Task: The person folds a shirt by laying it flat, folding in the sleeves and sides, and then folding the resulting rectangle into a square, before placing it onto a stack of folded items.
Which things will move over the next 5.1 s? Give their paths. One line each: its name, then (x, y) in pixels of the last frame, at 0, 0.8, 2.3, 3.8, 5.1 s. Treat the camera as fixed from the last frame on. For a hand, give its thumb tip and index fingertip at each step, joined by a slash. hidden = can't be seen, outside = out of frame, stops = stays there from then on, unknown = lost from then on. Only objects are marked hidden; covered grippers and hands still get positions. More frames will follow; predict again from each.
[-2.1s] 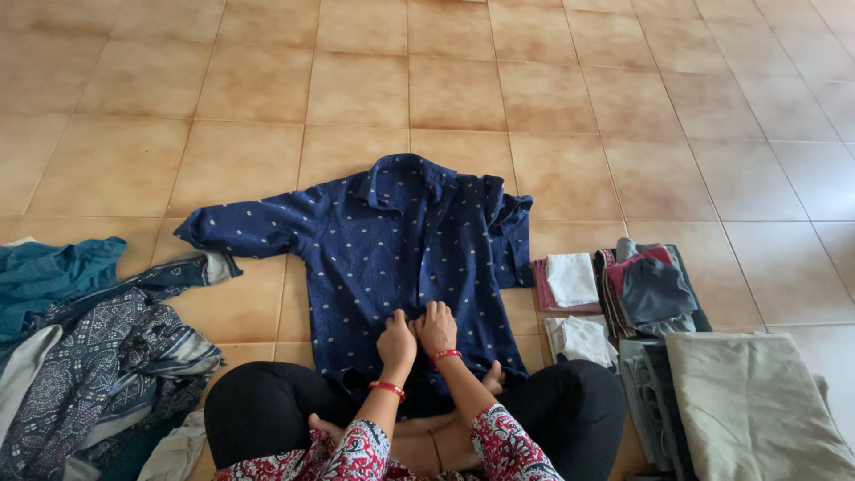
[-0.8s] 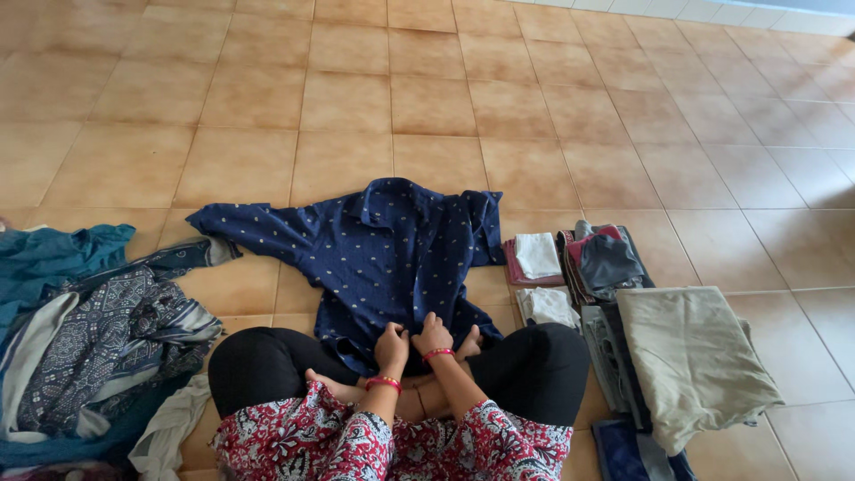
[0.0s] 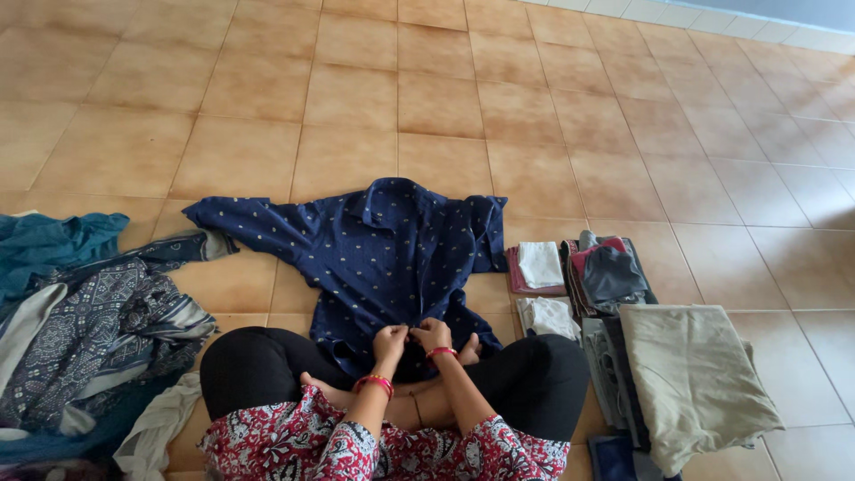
left hand: (409, 319)/(407, 325) (411, 319)/(409, 324) (410, 321)/(406, 323) (413, 320)/(410, 324) (399, 321)/(393, 312)
right hand: (411, 326)/(418, 327) (413, 323)/(416, 323) (410, 330)/(415, 326) (413, 331)/(412, 325) (439, 309)/(446, 300)

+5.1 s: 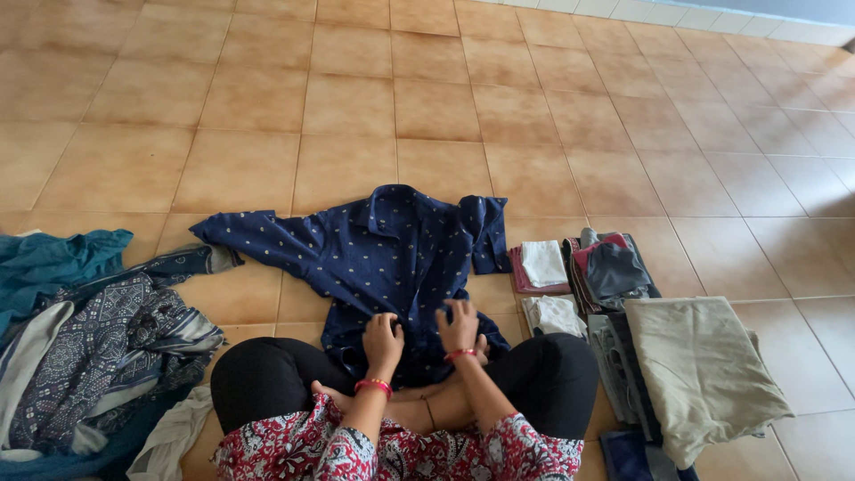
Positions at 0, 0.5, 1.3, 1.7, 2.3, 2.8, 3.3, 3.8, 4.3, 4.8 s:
left hand: (400, 324)/(394, 315) (375, 328)/(367, 316) (401, 315)/(402, 305) (394, 308)/(392, 302) (400, 303)/(396, 304) (399, 311)/(398, 314) (406, 312)/(403, 314) stops
right hand: (439, 310)/(446, 301) (474, 314)/(472, 308) (427, 314)/(425, 302) (419, 313)/(418, 292) (414, 307)/(416, 299) (425, 303)/(428, 306) (413, 314)/(416, 314) (414, 314)/(416, 312) (413, 315)/(412, 313) (410, 323)/(412, 320)

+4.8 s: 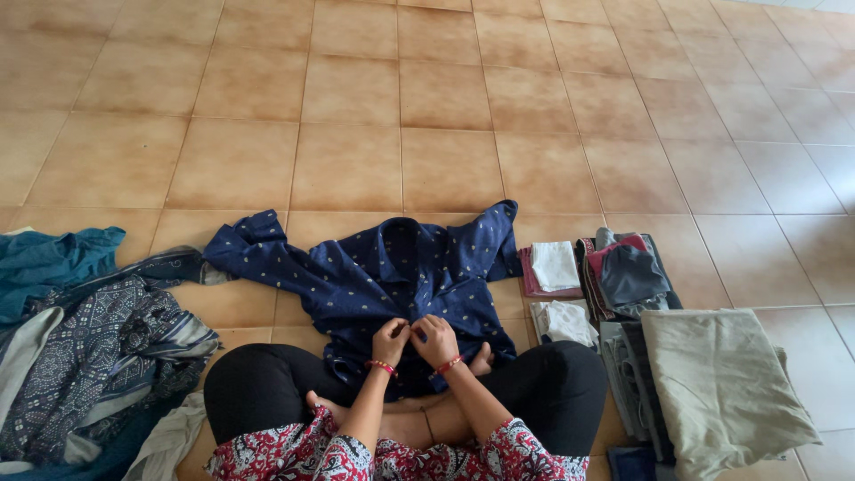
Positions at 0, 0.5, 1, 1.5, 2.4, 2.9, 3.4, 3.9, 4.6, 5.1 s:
left hand: (410, 324)/(408, 320) (408, 321)/(408, 321) (411, 322)/(408, 322) (413, 325)/(409, 321) (412, 316)/(418, 322) (412, 315)/(414, 322) (406, 325)/(396, 303) (410, 344)/(389, 342) (401, 328)/(407, 312) (410, 326)/(404, 324)
right hand: (413, 333)/(415, 330) (414, 328)/(416, 323) (412, 329)/(415, 323) (415, 329)/(416, 322) (411, 324)/(411, 317) (412, 321)/(410, 316) (430, 324)/(429, 298) (452, 338)/(455, 325) (434, 314)/(432, 297) (432, 312)/(437, 310)

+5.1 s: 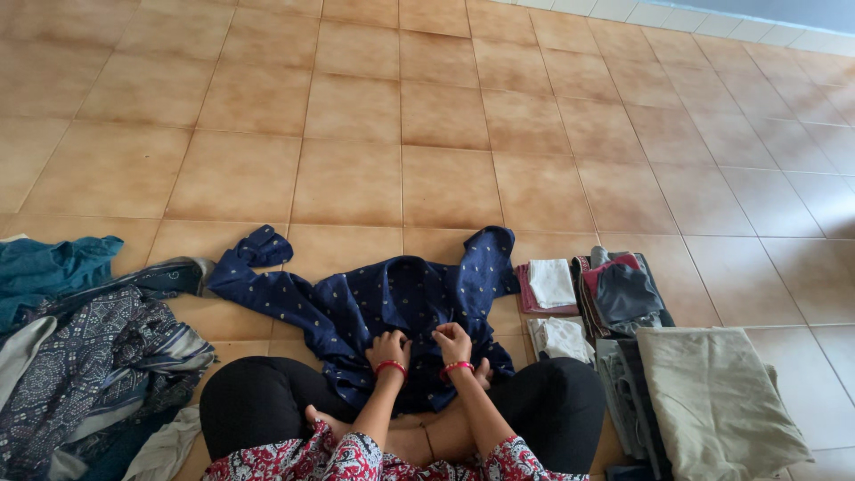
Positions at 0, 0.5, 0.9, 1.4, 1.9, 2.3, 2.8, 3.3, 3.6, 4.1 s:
left hand: (410, 341)/(404, 339) (402, 320)/(399, 325) (407, 329)/(406, 331) (415, 334)/(415, 336) (415, 332)/(415, 332) (418, 336)/(417, 335) (417, 338)/(416, 337) (418, 336)/(418, 335) (415, 337)/(413, 336) (410, 334)/(416, 337)
right hand: (432, 327)/(437, 325) (429, 326)/(432, 321) (419, 332)/(421, 323) (422, 339)/(428, 332) (419, 338)/(427, 327) (421, 339)/(426, 328) (418, 340)/(425, 324) (418, 342)/(425, 328) (416, 348)/(420, 334) (416, 345)/(417, 339)

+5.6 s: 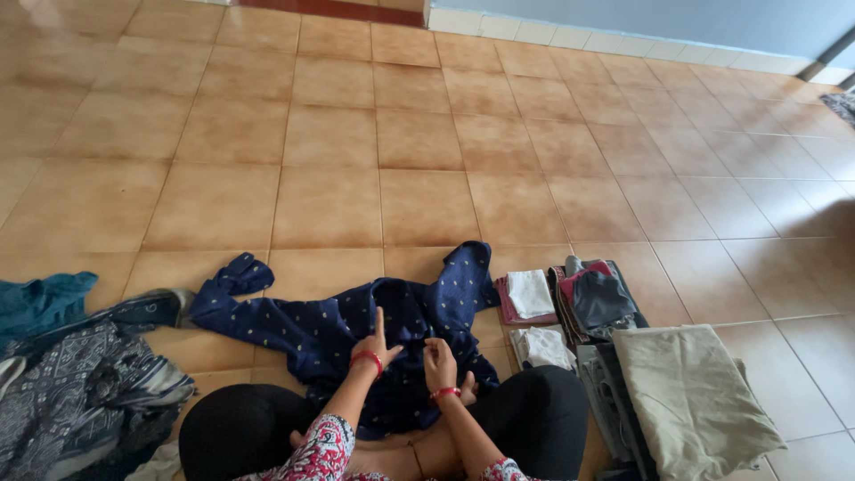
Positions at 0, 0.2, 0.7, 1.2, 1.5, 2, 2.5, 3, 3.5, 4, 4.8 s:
navy blue patterned shirt: (390, 345) (389, 339) (341, 324) (370, 320) (373, 321) (344, 339) (340, 341) (340, 345) (326, 351) (324, 352) (364, 356)
left hand: (398, 349)/(375, 309) (384, 326)/(370, 331) (283, 315)/(236, 291) (339, 365)/(326, 366) (321, 326)/(314, 300) (244, 377)/(212, 371) (275, 347)/(267, 341) (293, 345)/(284, 329) (364, 332)/(365, 320) (450, 344)/(450, 337) (309, 321)/(316, 295)
right hand: (425, 346)/(426, 340) (432, 348)/(433, 343) (376, 418)/(369, 380) (456, 334)/(452, 320) (436, 358)/(430, 328) (431, 375)/(423, 368) (436, 325)/(434, 318) (447, 276)/(450, 274) (467, 339)/(464, 328) (462, 351)/(465, 330) (524, 332)/(524, 329)

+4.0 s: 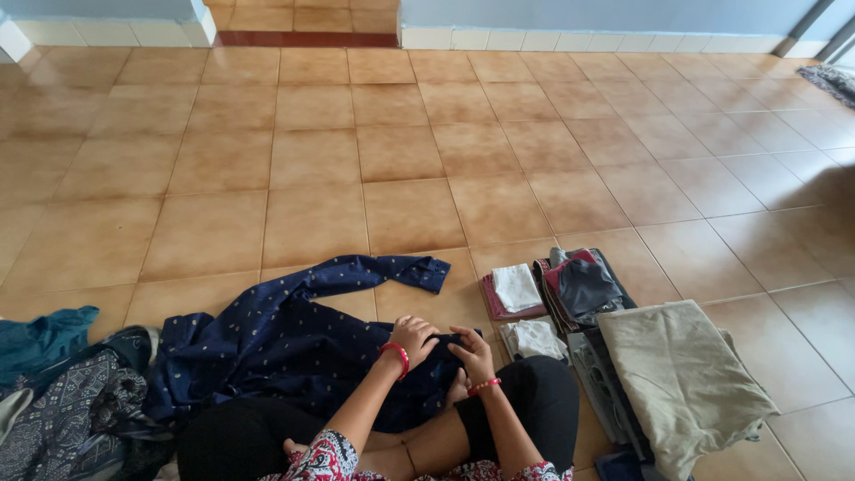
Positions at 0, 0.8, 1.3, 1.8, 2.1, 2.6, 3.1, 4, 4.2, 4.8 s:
navy blue patterned shirt: (314, 358) (355, 360) (347, 349) (358, 339) (369, 216) (354, 222) (343, 252) (333, 289) stops
left hand: (436, 341)/(436, 334) (296, 328)/(302, 303) (275, 295)/(271, 287) (294, 293)/(289, 298) (254, 153)/(251, 146) (230, 269)/(220, 253) (252, 312)/(234, 296) (332, 329)/(322, 305) (393, 327)/(380, 304) (400, 325)/(385, 305)
right hand: (449, 346)/(450, 326) (508, 322)/(507, 319) (504, 322)/(507, 316) (479, 299)/(478, 294) (525, 192)/(525, 187) (483, 254)/(478, 246) (472, 294)/(468, 290) (465, 322)/(459, 322) (453, 319)/(446, 308) (442, 282)/(460, 264)

